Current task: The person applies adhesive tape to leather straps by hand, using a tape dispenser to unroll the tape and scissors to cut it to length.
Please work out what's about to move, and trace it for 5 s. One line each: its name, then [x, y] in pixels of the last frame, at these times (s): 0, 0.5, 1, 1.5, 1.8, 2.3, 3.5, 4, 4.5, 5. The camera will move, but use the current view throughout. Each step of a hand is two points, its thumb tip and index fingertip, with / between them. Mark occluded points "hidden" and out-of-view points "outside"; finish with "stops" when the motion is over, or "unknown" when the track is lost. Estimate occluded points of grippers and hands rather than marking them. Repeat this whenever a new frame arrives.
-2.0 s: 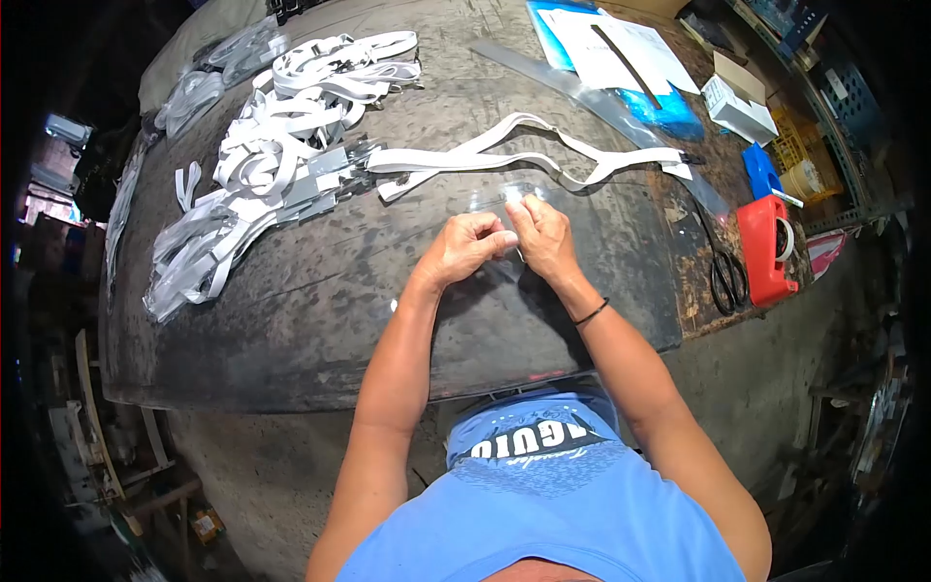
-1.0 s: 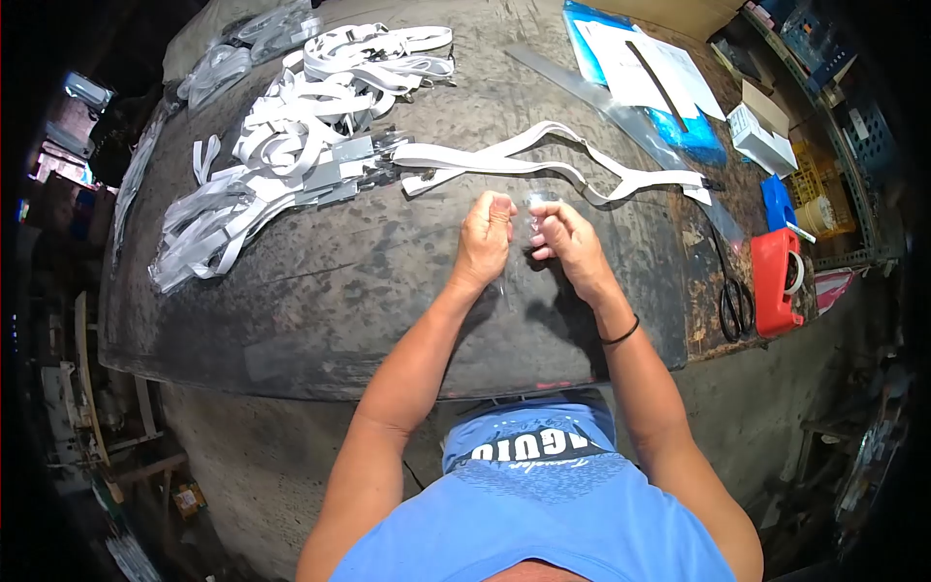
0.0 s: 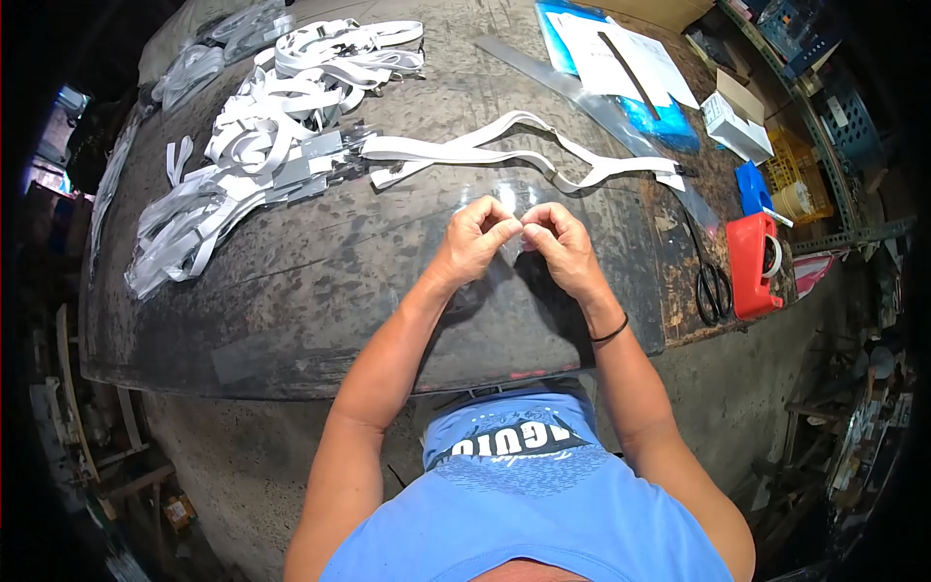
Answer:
white Y-shaped suspender strap: [553, 173] [553, 173] [552, 168] [564, 173] [584, 253] [614, 204] [580, 266] [584, 201] [600, 196] [629, 236]
clear plastic sleeve: [495, 265] [498, 281] [478, 298] [476, 276] [444, 297] [433, 327] [422, 325] [406, 313] [392, 300] [422, 307]
left hand: [516, 225]/[515, 224] [534, 243]/[530, 247] [540, 271]/[546, 251] [511, 229]/[507, 233] [487, 228]/[481, 231] [489, 267]/[473, 265] [472, 269]/[462, 263] [470, 236]/[451, 233] [463, 219]/[435, 209] [496, 248]/[472, 223]
right hand: [528, 223]/[526, 231] [526, 156]/[524, 162] [379, 151]/[381, 144] [527, 102]/[515, 79] [592, 206]/[586, 185] [565, 256]/[553, 239] [571, 260]/[560, 241] [556, 229]/[543, 212] [603, 176]/[590, 150] [544, 235]/[523, 214]

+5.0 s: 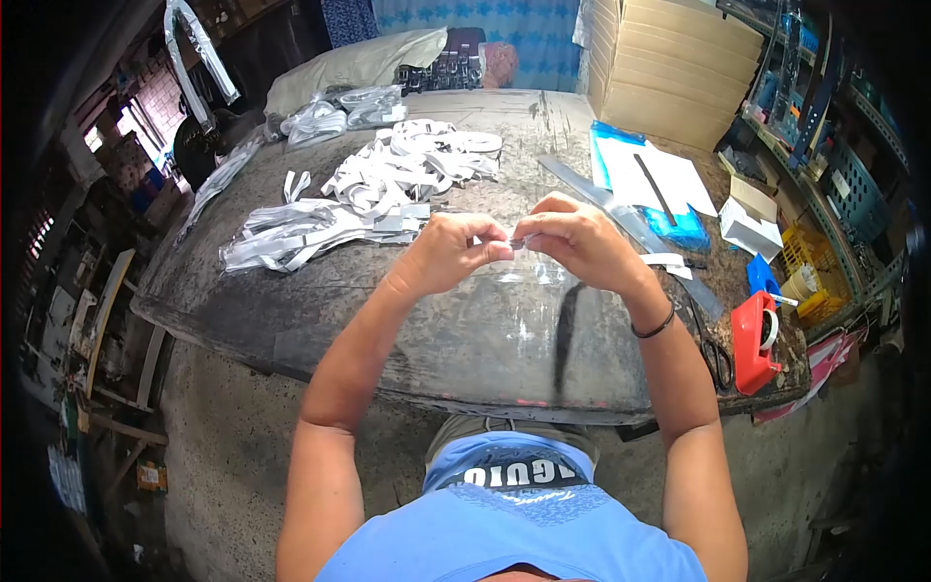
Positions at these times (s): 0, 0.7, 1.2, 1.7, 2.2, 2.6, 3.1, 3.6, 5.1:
white Y-shaped suspender strap: [582, 244] [557, 248] [591, 250] [584, 261] [581, 258] [576, 243] [561, 240] [554, 242] [522, 308]
clear plastic sleeve: [463, 284] [455, 302] [481, 286] [478, 307] [472, 303] [468, 312] [424, 313] [414, 302] [402, 318]
left hand: [510, 253]/[500, 242] [501, 273]/[506, 267] [492, 280]/[492, 279] [506, 300]/[506, 297] [503, 298]/[501, 294] [444, 331]/[456, 310] [290, 325]/[282, 319] [448, 280]/[442, 262] [440, 304]/[434, 307]
right hand: [534, 243]/[523, 230] [527, 254]/[526, 243] [539, 270]/[541, 259] [528, 272]/[531, 266] [507, 289]/[512, 290] [520, 274]/[519, 278] [517, 270]/[520, 276] [509, 273]/[517, 271] [524, 317]/[521, 297]

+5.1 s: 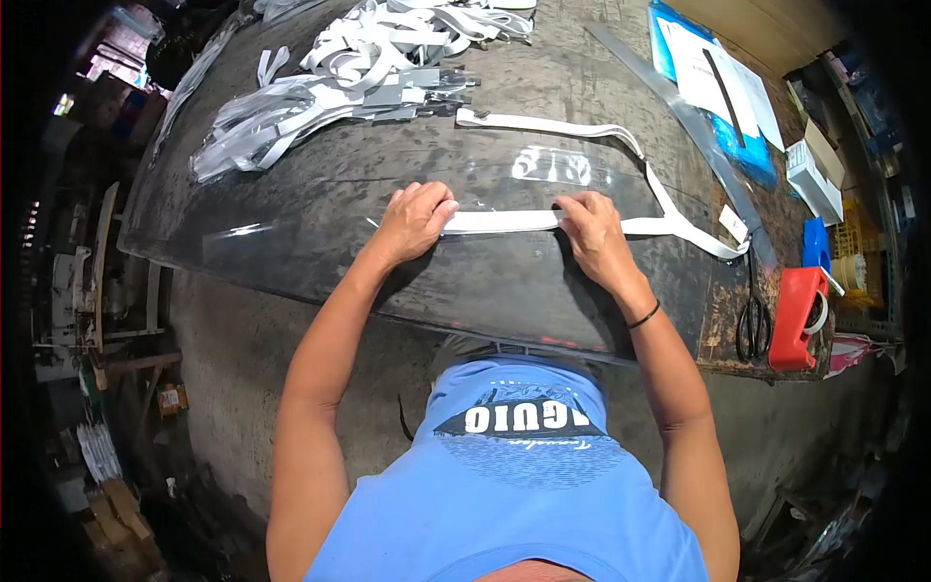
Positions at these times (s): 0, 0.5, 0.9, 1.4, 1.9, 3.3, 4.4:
white Y-shaped suspender strap: [560, 220] [618, 227] [600, 224] [573, 225] [577, 223] [616, 218] [594, 225]
clear plastic sleeve: [400, 226] [437, 226] [510, 220] [457, 229] [458, 229] [503, 238] [448, 241]
left hand: [450, 205]/[443, 206] [520, 206]/[509, 206] [528, 202]/[517, 203] [526, 205]/[515, 205] [530, 218]/[515, 207] [441, 272]/[421, 229] [561, 221]/[552, 207]
right hand: [560, 229]/[561, 205] [571, 239]/[571, 215] [658, 242]/[664, 211] [592, 239]/[594, 233] [588, 231]/[595, 228] [661, 225]/[667, 226] [655, 229]/[655, 225]

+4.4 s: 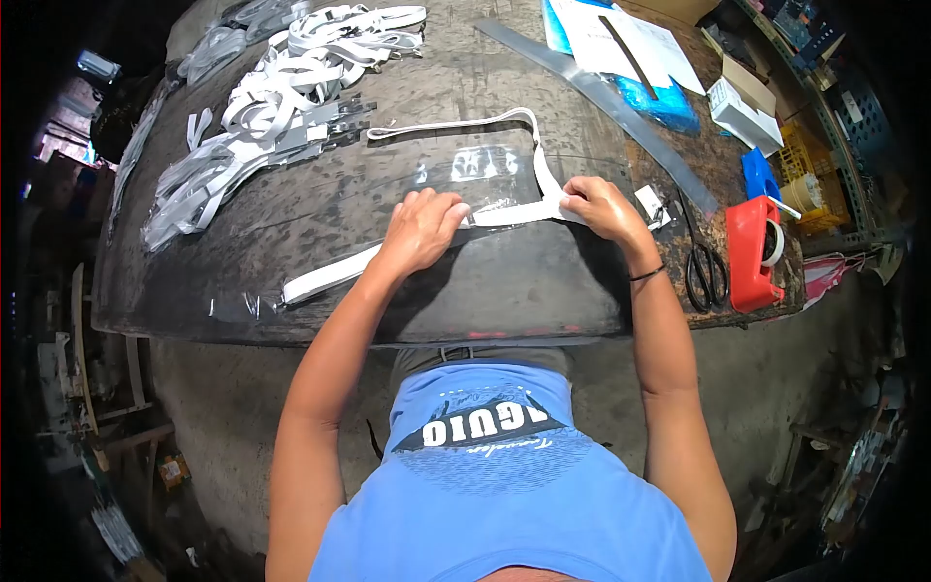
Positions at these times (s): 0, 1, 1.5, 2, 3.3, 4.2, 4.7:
white Y-shaped suspender strap: [516, 214] [483, 224] [489, 216] stops
clear plastic sleeve: [465, 166] [465, 166] [425, 168] [402, 178] [451, 218] [386, 236] [386, 240]
left hand: [463, 217]/[456, 205] [466, 248]/[449, 203] [463, 255]/[442, 206] [459, 229]/[441, 192] [457, 241]/[455, 225] [474, 232]/[463, 235] [482, 239]/[473, 236]
right hand: [565, 201]/[568, 198] [574, 200]/[580, 195] [503, 166]/[510, 153] [494, 160]/[493, 151] [498, 185]/[501, 188] [480, 194]/[485, 210] [474, 195]/[486, 211]

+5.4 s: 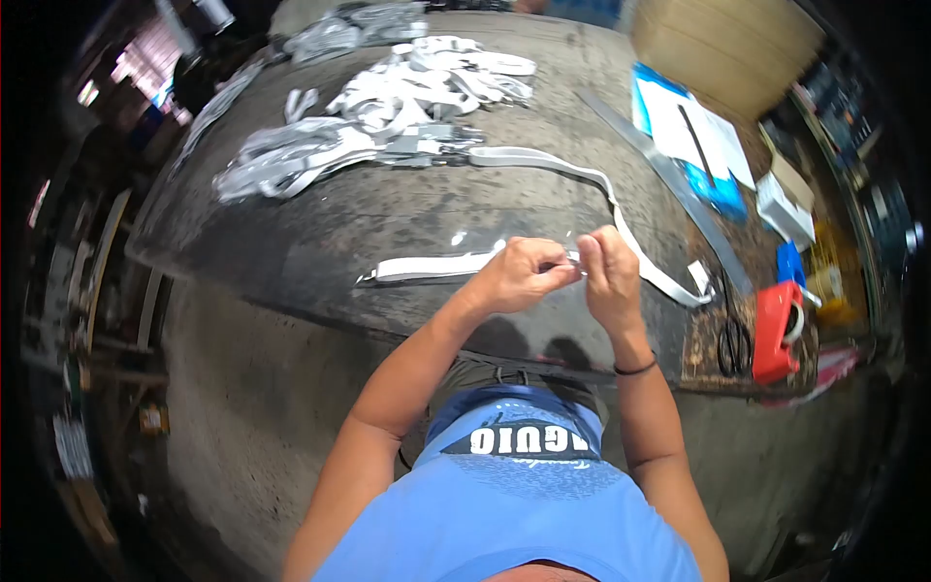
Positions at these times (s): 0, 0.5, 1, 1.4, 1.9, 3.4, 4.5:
clear plastic sleeve: [502, 259] [549, 287] [545, 305] [556, 301] [562, 308] [585, 310] [566, 313]
left hand: [573, 278]/[558, 281] [581, 276]/[573, 278] [585, 270]/[572, 275] [586, 252]/[578, 257] [590, 253]/[569, 261] [596, 268]/[592, 277] [568, 243]/[568, 241]
right hand: [582, 238]/[586, 249] [592, 236]/[591, 254] [594, 247]/[594, 259] [591, 260]/[593, 263] [592, 269]/[590, 272] [605, 259]/[601, 278] [595, 248]/[587, 254]

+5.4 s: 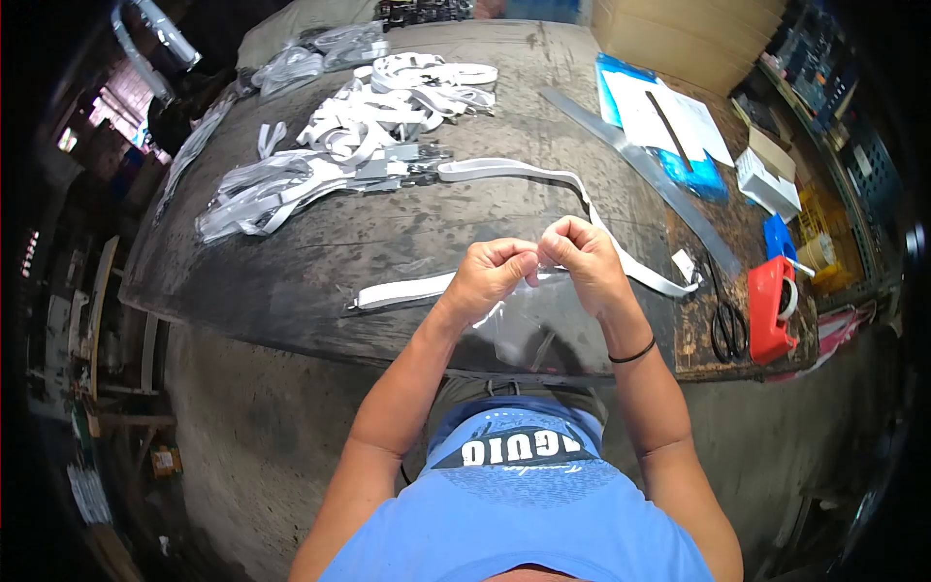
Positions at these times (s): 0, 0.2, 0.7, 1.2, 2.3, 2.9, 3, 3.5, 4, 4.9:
white Y-shaped suspender strap: [560, 269] [560, 269] [527, 264] [519, 257] [545, 287] [545, 291] [545, 291] [542, 292] [540, 289] [544, 279]
clear plastic sleeve: [516, 313] [469, 289] [274, 218] [420, 244] [443, 275] [439, 270] [439, 270] [449, 268] [446, 263] [465, 244]
left hand: [529, 255]/[536, 259] [426, 206]/[434, 215] [257, 151]/[268, 157] [422, 191]/[437, 198] [472, 236]/[471, 242] [462, 227]/[461, 237] [466, 228]/[463, 237] [479, 232]/[477, 230] [473, 232]/[477, 230] [503, 227]/[490, 221]
right hand: [545, 236]/[542, 242] [510, 176]/[509, 180] [454, 174]/[453, 160] [469, 187]/[441, 170] [502, 238]/[493, 225] [520, 211]/[516, 204] [516, 215]/[513, 207] [501, 217]/[498, 208] [512, 218]/[505, 199] [511, 209]/[514, 202]

